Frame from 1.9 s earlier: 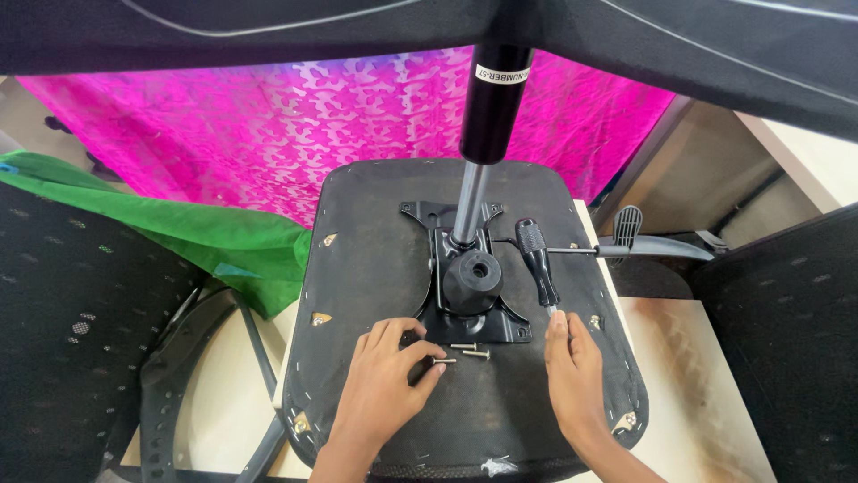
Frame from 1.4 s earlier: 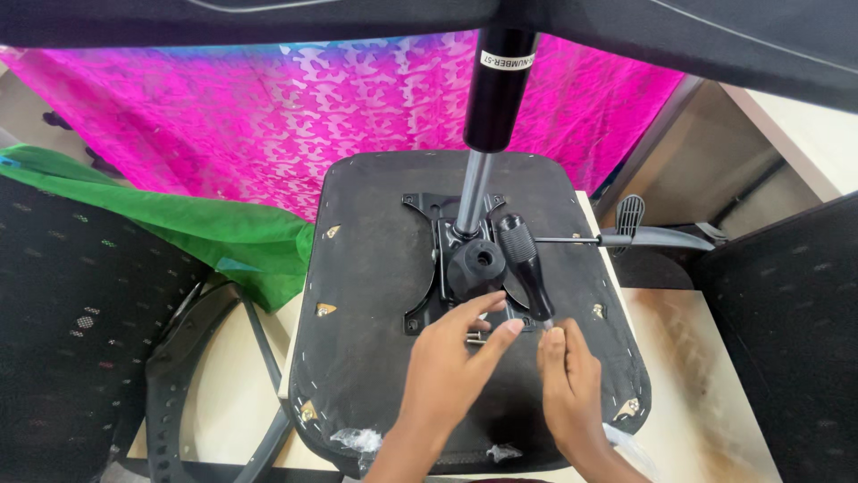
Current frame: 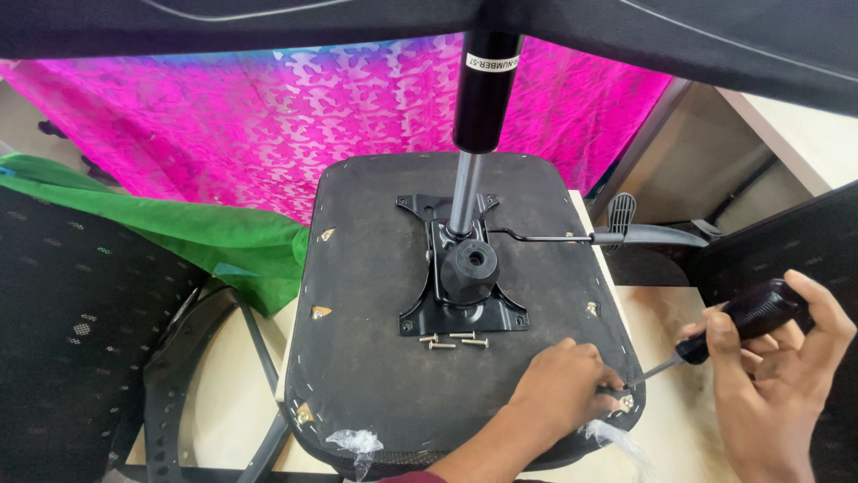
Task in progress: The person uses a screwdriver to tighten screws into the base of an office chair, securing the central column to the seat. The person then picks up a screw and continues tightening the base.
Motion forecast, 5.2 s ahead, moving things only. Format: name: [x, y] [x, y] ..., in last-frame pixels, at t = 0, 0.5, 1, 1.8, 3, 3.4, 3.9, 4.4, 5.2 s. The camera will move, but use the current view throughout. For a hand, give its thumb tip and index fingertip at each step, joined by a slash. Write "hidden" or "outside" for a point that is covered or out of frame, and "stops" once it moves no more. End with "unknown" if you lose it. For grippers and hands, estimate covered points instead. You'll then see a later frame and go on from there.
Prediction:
black-handled screwdriver: [711, 341] [710, 356] [711, 368] [714, 366] [702, 334] [690, 336] [702, 328] [688, 342] [710, 324]
left hand: [615, 410]/[619, 389] [627, 413]/[627, 398] [661, 372]/[671, 351] [723, 392]/[710, 348] [693, 367]/[689, 325] [683, 357]/[687, 312] [683, 357]/[678, 317] [695, 369]/[679, 318] [689, 359]/[680, 313]
right hand: [716, 320]/[789, 280] [706, 337]/[774, 294] [753, 340]/[781, 331] [763, 344]/[771, 314] [689, 329]/[725, 296] [715, 304]/[721, 273] [682, 309]/[715, 287] [703, 314]/[725, 291] [687, 306]/[726, 276]

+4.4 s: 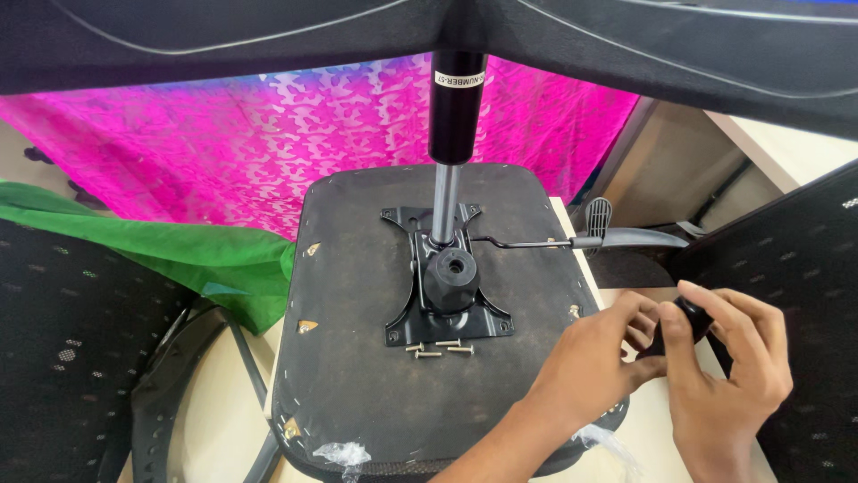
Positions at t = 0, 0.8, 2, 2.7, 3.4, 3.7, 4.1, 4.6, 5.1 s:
black-handled screwdriver: [661, 341] [681, 322] [673, 327] [663, 326] [678, 324] [671, 330] [677, 333] [671, 329] [687, 323]
left hand: [670, 367]/[654, 317] [663, 358]/[654, 313] [670, 351]/[665, 314] [664, 355]/[666, 302] [662, 359]/[658, 311] [667, 361]/[665, 317] [678, 365]/[673, 320] [679, 363]/[667, 314] [676, 363]/[660, 311]
right hand: [672, 313]/[691, 289] [657, 305]/[691, 274] [698, 303]/[697, 269] [676, 301]/[698, 274] [657, 306]/[687, 279] [686, 302]/[685, 280] [719, 304]/[704, 274] [691, 303]/[697, 279] [667, 311]/[701, 282]

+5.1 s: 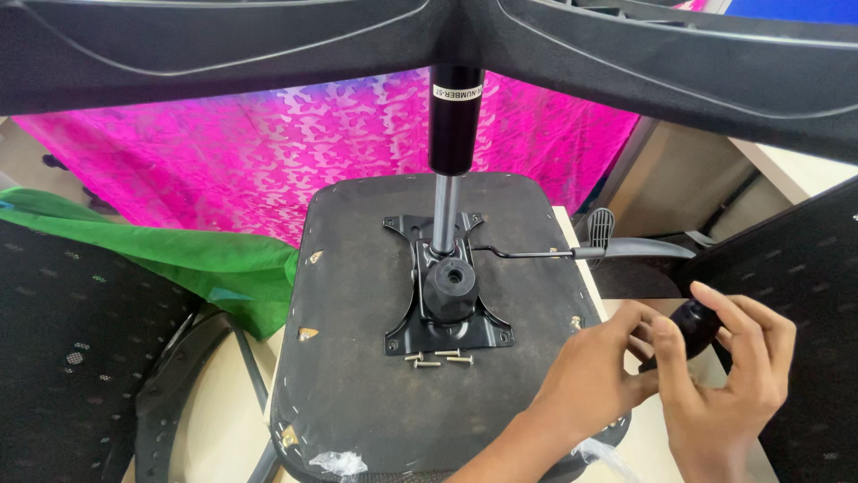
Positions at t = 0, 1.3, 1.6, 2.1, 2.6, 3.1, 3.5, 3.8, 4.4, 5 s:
black-handled screwdriver: [688, 337] [691, 343] [681, 351] [692, 344] [697, 345] [673, 353] [701, 349] [688, 355] [697, 344] [672, 351]
left hand: [677, 377]/[662, 323] [674, 382]/[662, 336] [682, 383]/[672, 335] [678, 378]/[664, 331] [675, 380]/[665, 326] [684, 385]/[674, 324] [680, 387]/[683, 338] [695, 386]/[689, 344] [676, 385]/[663, 321] [685, 387]/[684, 322]
right hand: [668, 323]/[702, 295] [669, 328]/[710, 300] [708, 327]/[720, 288] [668, 332]/[709, 305] [678, 330]/[714, 302] [693, 330]/[725, 298] [676, 332]/[718, 310] [720, 338]/[722, 306] [678, 326]/[711, 301] [699, 323]/[734, 292]

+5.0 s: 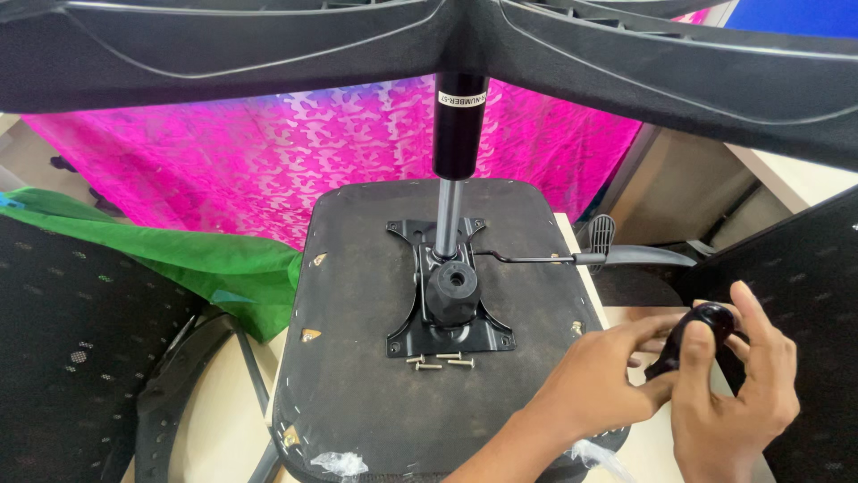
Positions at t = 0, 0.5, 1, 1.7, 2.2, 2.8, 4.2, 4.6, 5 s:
black-handled screwdriver: [673, 350] [684, 348] [681, 339] [677, 345] [680, 346] [696, 333] [673, 350] [701, 330] [702, 332]
left hand: [685, 385]/[685, 321] [695, 380]/[685, 335] [682, 369]/[675, 330] [683, 381]/[684, 336] [695, 378]/[685, 332] [676, 369]/[667, 326] [689, 382]/[674, 326] [683, 382]/[672, 328] [677, 381]/[664, 331]
right hand: [699, 322]/[734, 291] [711, 332]/[733, 297] [709, 313]/[720, 282] [705, 322]/[722, 292] [715, 328]/[728, 296] [678, 319]/[711, 290] [695, 306]/[721, 285] [681, 308]/[715, 280] [685, 318]/[712, 295]

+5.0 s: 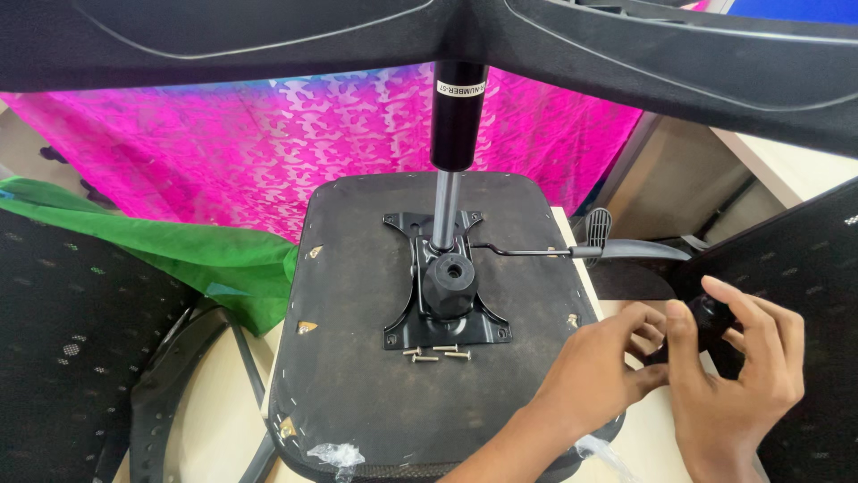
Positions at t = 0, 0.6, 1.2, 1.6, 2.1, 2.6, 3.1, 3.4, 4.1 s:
black-handled screwdriver: [700, 330] [687, 343] [689, 344] [691, 343] [690, 343] [686, 343] [707, 329] [687, 340] [707, 329]
left hand: [674, 379]/[662, 329] [696, 376]/[687, 327] [694, 382]/[676, 349] [692, 385]/[679, 348] [693, 384]/[684, 344] [690, 381]/[675, 339] [679, 387]/[667, 337] [685, 376]/[680, 335] [685, 380]/[667, 336]
right hand: [683, 316]/[710, 293] [727, 318]/[747, 284] [726, 321]/[728, 287] [710, 315]/[730, 291] [717, 317]/[734, 279] [713, 318]/[729, 285] [687, 311]/[727, 282] [717, 320]/[723, 290] [692, 309]/[739, 274]

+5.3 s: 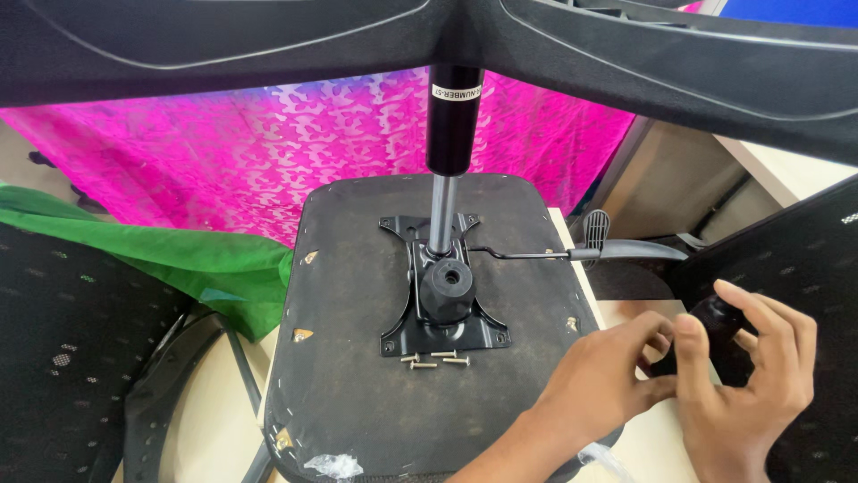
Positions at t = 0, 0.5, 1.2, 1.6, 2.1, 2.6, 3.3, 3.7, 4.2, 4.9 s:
black-handled screwdriver: [708, 330] [708, 332] [690, 359] [692, 357] [689, 356] [676, 361] [684, 354] [689, 351] [711, 345] [712, 348]
left hand: [685, 389]/[666, 343] [690, 382]/[667, 334] [648, 417]/[626, 371] [625, 433]/[613, 414] [628, 430]/[618, 415] [628, 428]/[618, 413] [629, 430]/[619, 416] [628, 425]/[623, 419] [631, 420]/[612, 412] [624, 423]/[616, 417]
right hand: [687, 316]/[728, 289] [695, 315]/[731, 288] [719, 312]/[743, 287] [736, 313]/[754, 280] [728, 314]/[742, 288] [692, 306]/[723, 279] [736, 309]/[747, 269] [735, 306]/[744, 270] [782, 305]/[786, 280] [782, 305]/[781, 285]

